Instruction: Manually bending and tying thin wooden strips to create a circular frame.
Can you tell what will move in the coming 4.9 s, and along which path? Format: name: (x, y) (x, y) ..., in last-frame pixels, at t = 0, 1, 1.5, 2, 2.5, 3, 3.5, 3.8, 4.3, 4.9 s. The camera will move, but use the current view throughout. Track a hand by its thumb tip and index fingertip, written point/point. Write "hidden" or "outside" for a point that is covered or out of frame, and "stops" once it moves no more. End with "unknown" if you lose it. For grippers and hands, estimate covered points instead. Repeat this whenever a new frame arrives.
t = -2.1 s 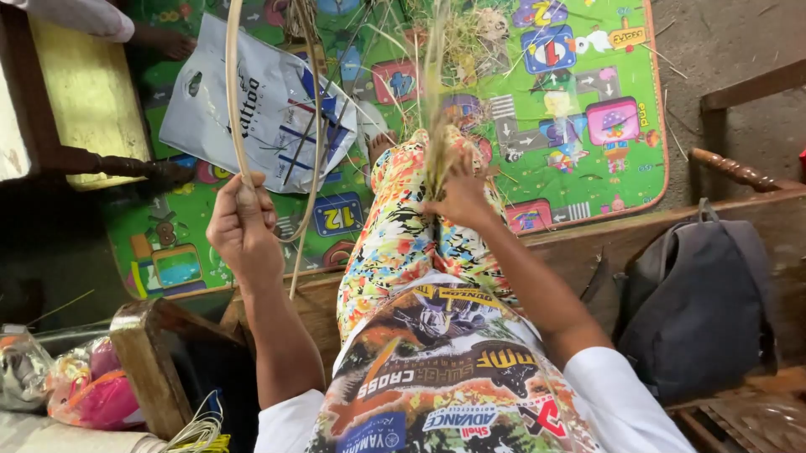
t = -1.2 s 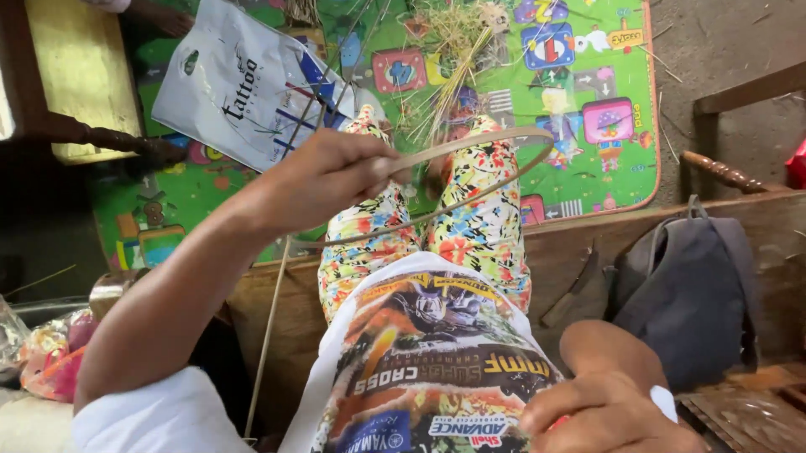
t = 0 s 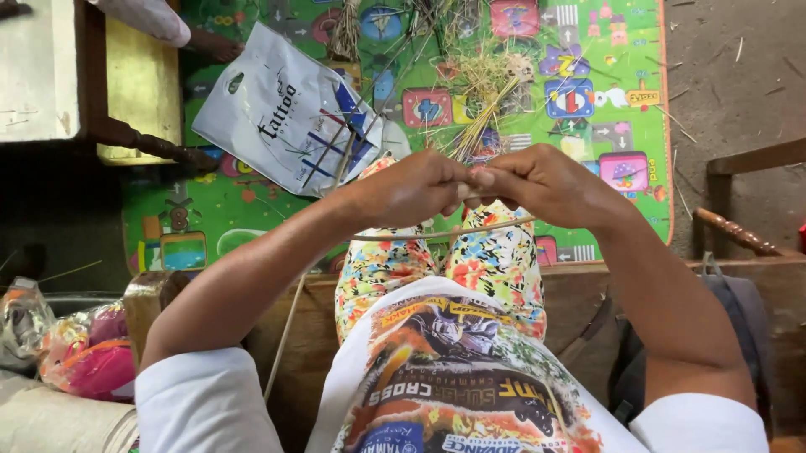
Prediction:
thin wooden strip: (441, 234) (442, 220) (444, 218) (464, 218) (477, 222) (475, 216) (472, 215) (472, 215) (474, 214) (527, 189)
left hand: (460, 188)/(472, 203) (442, 199)/(439, 203) (449, 196)/(451, 204) (435, 84)/(438, 72) (415, 50)/(419, 63) (479, 121)/(475, 134) (463, 125)/(461, 130) (457, 129)/(453, 138) (481, 132)/(476, 153) (428, 65)/(435, 74)
right hand: (483, 177)/(497, 209) (486, 190)/(501, 207) (483, 192)/(499, 209) (506, 165)/(517, 181) (511, 91)/(524, 110) (486, 118)/(502, 137) (490, 117)/(503, 136) (487, 125)/(512, 143) (484, 131)/(519, 150) (655, 66)/(627, 74)

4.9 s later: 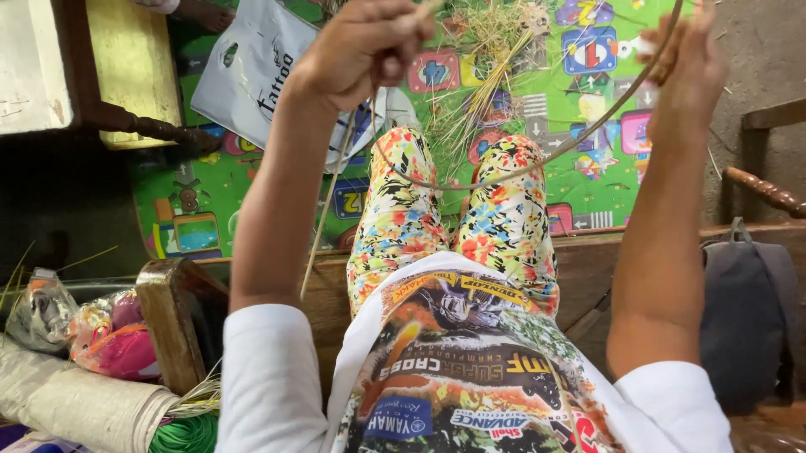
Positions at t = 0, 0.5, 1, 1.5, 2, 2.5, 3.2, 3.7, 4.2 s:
thin wooden strip: (535, 166) (541, 190) (518, 50) (528, 141) (534, 139) (558, 91) (455, 129) (444, 157) (738, 159)
left hand: (421, 32)/(430, 41) (392, 56)/(400, 54) (446, 113)/(458, 122) (467, 179)/(477, 158) (477, 168)/(484, 155) (477, 145)/(491, 150) (202, 111)/(199, 104) (89, 167)/(86, 148) (176, 118)/(165, 127)
right hand: (686, 17)/(653, 27) (646, 83)/(618, 80) (642, 60)/(616, 61) (577, 69)/(585, 50) (582, 86)/(598, 59) (604, 90)/(645, 37) (676, 102)/(667, 107) (797, 120)/(803, 129) outside

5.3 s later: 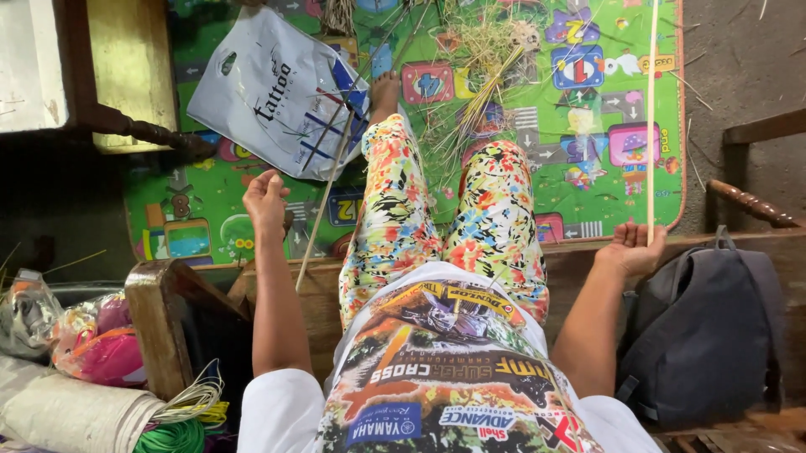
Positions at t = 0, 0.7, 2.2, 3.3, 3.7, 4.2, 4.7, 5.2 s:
thin wooden strip: (652, 113) (622, 128) hidden (627, 110) stops
thin wooden strip: hidden hidden (509, 140) (538, 131) (554, 126) (501, 134) (428, 190) (427, 307)
thin wooden strip: hidden (343, 160) (370, 86) stops
left hand: (274, 177)/(272, 173) (326, 207)/(325, 203) (373, 189)/(373, 182) (351, 116)/(354, 114) (348, 183)/(352, 178) (194, 158)/(215, 158) (68, 178)/(69, 188) (164, 86)/(157, 77)
right hand: (664, 224)/(653, 229) (590, 233)/(590, 225) (553, 215)/(562, 212) (531, 145)/(526, 143) (528, 118)/(527, 120) (603, 120)/(599, 123) (786, 183)/(787, 187) (712, 121)/(723, 94)

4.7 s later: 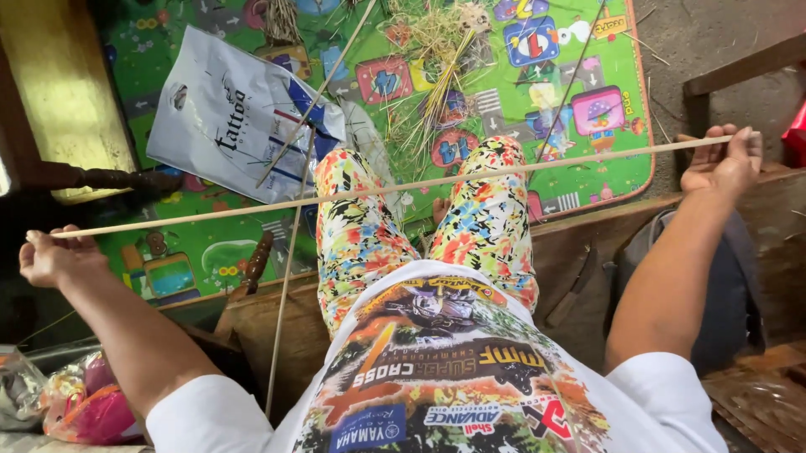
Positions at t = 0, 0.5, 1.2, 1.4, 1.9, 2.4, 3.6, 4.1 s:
thin wooden strip: (397, 187) (414, 304) (413, 333) (418, 339) (419, 343) (421, 345) (415, 353) (414, 351)
left hand: (25, 233)/(28, 243) (104, 124)/(95, 115) (207, 39)/(199, 31) (245, 52)/(239, 38) (282, 55)/(276, 41) (272, 58)/(266, 48) (352, 141)/(369, 121) (372, 144)/(386, 127)
right hand: (749, 125)/(750, 128) (667, 75)/(675, 45) (510, 15)/(511, 7) (492, 27)/(489, 9) (476, 37)/outside (475, 34)/(465, 10) (402, 132)/(377, 112) (410, 126)/(403, 119)

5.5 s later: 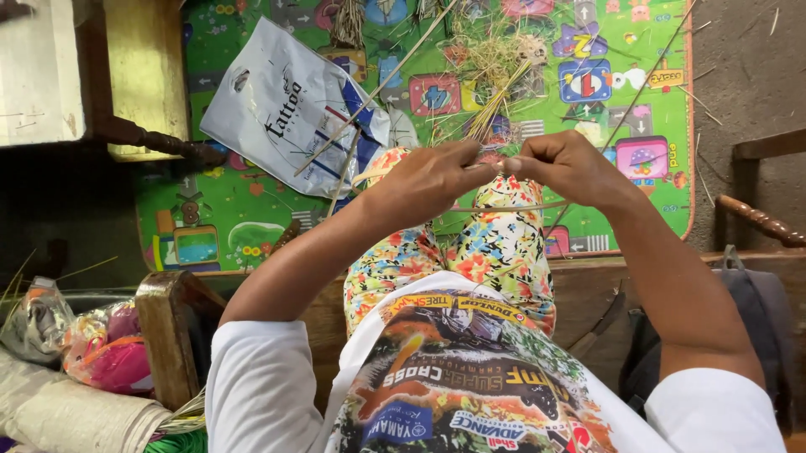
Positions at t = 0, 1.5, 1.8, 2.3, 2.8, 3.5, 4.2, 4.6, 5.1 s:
thin wooden strip: (485, 209) (453, 202) (454, 200) (457, 199) (469, 197) (474, 218) (490, 199) (447, 52) (514, 160)
left hand: (455, 168)/(491, 177) (475, 144)/(478, 160) (473, 165)/(484, 183) (469, 166)/(474, 180) (483, 168)/(458, 186) (349, 62)/(351, 65) (362, 86)/(361, 79) (414, 105)/(437, 101) (471, 176)/(480, 168)
right hand: (511, 164)/(525, 183) (490, 161)/(510, 178) (486, 165)/(505, 184) (481, 167)/(500, 184) (488, 172)/(505, 154) (638, 67)/(597, 78) (631, 79)/(603, 90) (622, 62)/(603, 69) (583, 87)/(594, 51)

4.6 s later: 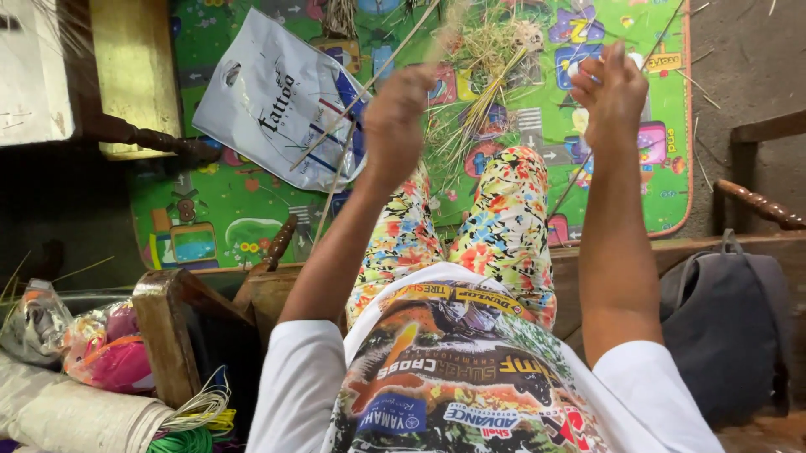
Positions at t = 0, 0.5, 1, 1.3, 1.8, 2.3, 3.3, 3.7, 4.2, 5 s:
thin wooden strip: (441, 38) (512, 148) (506, 137) (420, 139) (463, 212) (467, 211) (452, 203) (459, 200) (457, 200) (447, 202)
thin tying strand: hidden hidden hidden hidden hidden hidden hidden hidden (494, 259) (452, 230)
left hand: (408, 94)/(432, 90) (469, 165)/(477, 157) (465, 154)/(471, 148) (479, 171)/(484, 179) (487, 162)/(496, 178) (450, 172)/(450, 171) (454, 167)/(458, 172) (455, 166)/(450, 180) (448, 160)/(458, 162) (450, 162)/(455, 163)
right hand: (621, 44)/(602, 51) (581, 70)/(592, 33) (554, 100)/(571, 75) (514, 119)/(517, 129) (500, 161)/(517, 178) (506, 162)/(520, 180) (504, 143)/(504, 155) (571, 432)/(559, 410) (503, 199)/(497, 221) (476, 194)/(479, 191)

